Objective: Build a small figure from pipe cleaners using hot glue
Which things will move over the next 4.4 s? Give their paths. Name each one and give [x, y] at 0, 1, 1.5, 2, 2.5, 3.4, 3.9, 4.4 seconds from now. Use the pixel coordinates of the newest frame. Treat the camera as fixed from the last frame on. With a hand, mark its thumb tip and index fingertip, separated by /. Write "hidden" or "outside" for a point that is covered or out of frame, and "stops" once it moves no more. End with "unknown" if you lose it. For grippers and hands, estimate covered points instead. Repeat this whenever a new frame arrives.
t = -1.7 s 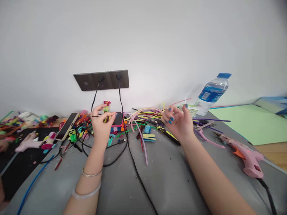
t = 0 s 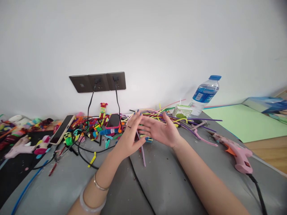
blue and yellow pipe cleaner figure: [148, 139] [148, 139] [148, 139] [148, 139] [145, 135] [144, 128] [141, 126] [140, 125]
pink hot glue gun: [236, 150] [236, 150] [236, 150] [236, 150] [236, 150] [236, 150] [245, 143] [257, 133]
left hand: [144, 134]/[143, 114] [134, 132]/[138, 134] [143, 142]/[145, 131] [141, 142]/[145, 137] [141, 137]/[144, 131] [140, 132]/[140, 126] [139, 132]/[137, 124] [138, 128]/[137, 122]
right hand: [163, 110]/[140, 117] [165, 109]/[162, 112] [152, 120]/[149, 119] stops

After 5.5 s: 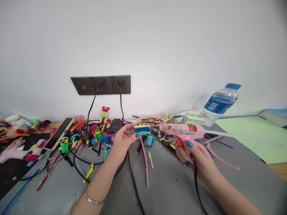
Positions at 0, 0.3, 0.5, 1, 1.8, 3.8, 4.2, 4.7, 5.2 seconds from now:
blue and yellow pipe cleaner figure: [142, 130] [143, 130] [143, 130] [144, 131] [143, 131] [148, 135] [146, 134] [141, 130] [141, 130]
pink hot glue gun: [184, 133] [184, 134] [184, 134] [182, 134] [182, 134] [274, 176] [267, 178] [265, 176] [265, 176]
black and yellow scissors: [164, 142] [164, 142] [164, 142] [164, 142] [164, 142] [164, 142] [164, 142] [161, 138] [170, 131]
left hand: [139, 133]/[136, 126] [140, 135]/[136, 127] [140, 135]/[136, 127] [141, 136]/[137, 128] [140, 135]/[136, 127] [146, 142]/[143, 131] [144, 139]/[140, 130] [139, 134]/[135, 128] [138, 132]/[135, 128]
right hand: [185, 140]/[189, 159] [185, 142]/[190, 157] [185, 142]/[191, 159] [182, 143]/[182, 155] [180, 145]/[184, 159] [261, 187]/[280, 198] [263, 179]/outside [165, 143]/[167, 142] [169, 130]/[171, 138]

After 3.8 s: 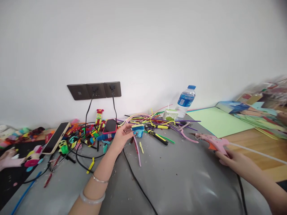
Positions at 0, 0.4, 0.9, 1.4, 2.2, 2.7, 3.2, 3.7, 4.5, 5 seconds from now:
blue and yellow pipe cleaner figure: [138, 128] [136, 127] [132, 124] [132, 125] [127, 124] [126, 126] [125, 125] stops
black and yellow scissors: [154, 134] [154, 134] [150, 131] [155, 125] [150, 123] [145, 127] stops
left hand: [136, 133]/[134, 126] [135, 131]/[132, 125] [131, 128]/[127, 124] [130, 126]/[127, 124] [124, 123]/[123, 120] stops
right hand: [212, 153]/[221, 156] [213, 147]/[226, 151] [152, 134]/[153, 134] [153, 123]/[156, 129] [149, 125]/[149, 126] [143, 132]/[148, 136] [142, 133]/[150, 138] [141, 134]/[152, 139] [143, 133]/[140, 135] [143, 132]/[144, 137]

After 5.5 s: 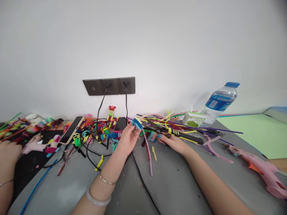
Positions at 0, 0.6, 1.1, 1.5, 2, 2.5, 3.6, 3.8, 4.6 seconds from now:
right hand: [157, 134]/[156, 142] [157, 134]/[156, 143] [157, 132]/[157, 141] [157, 131]/[156, 142] [157, 132]/[158, 143] [156, 131]/[163, 144] [156, 131]/[159, 144] stops

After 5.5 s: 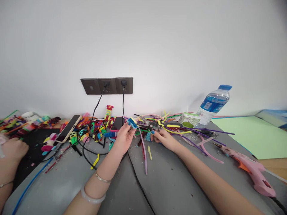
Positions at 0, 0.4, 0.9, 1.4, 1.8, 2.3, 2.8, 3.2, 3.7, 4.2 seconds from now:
blue and yellow pipe cleaner figure: [132, 123] [132, 123] [133, 123] [133, 123] [133, 123] [133, 123] [133, 123] [132, 123] [132, 124] [139, 127]
black and yellow scissors: [152, 128] [152, 128] [153, 127] [152, 128] [152, 128] [152, 128] [152, 129] [151, 129] [157, 123] [155, 126]
left hand: [131, 123]/[131, 121] [131, 123]/[131, 121] [131, 123]/[130, 119] [131, 124]/[130, 119] [132, 124]/[130, 117] [131, 124]/[130, 120] [131, 124]/[129, 117] [131, 124]/[130, 119] [132, 124]/[130, 123] [138, 127]/[139, 124]
right hand: [151, 131]/[158, 143] [151, 131]/[158, 143] [151, 131]/[156, 143] [151, 131]/[153, 143] [151, 131]/[156, 144] [151, 131]/[156, 144] [151, 132]/[154, 144] [151, 132]/[158, 144] [156, 125]/[155, 138] [153, 127]/[155, 140]

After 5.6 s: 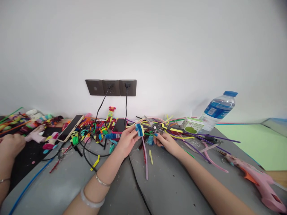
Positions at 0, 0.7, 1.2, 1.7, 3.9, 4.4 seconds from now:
black and yellow scissors: [156, 130] [157, 130] [170, 125] [167, 134] [168, 140] [168, 140]
right hand: [154, 133]/[156, 145] [155, 133]/[155, 143] [167, 127]/[167, 139] [163, 139]/[165, 140] unknown

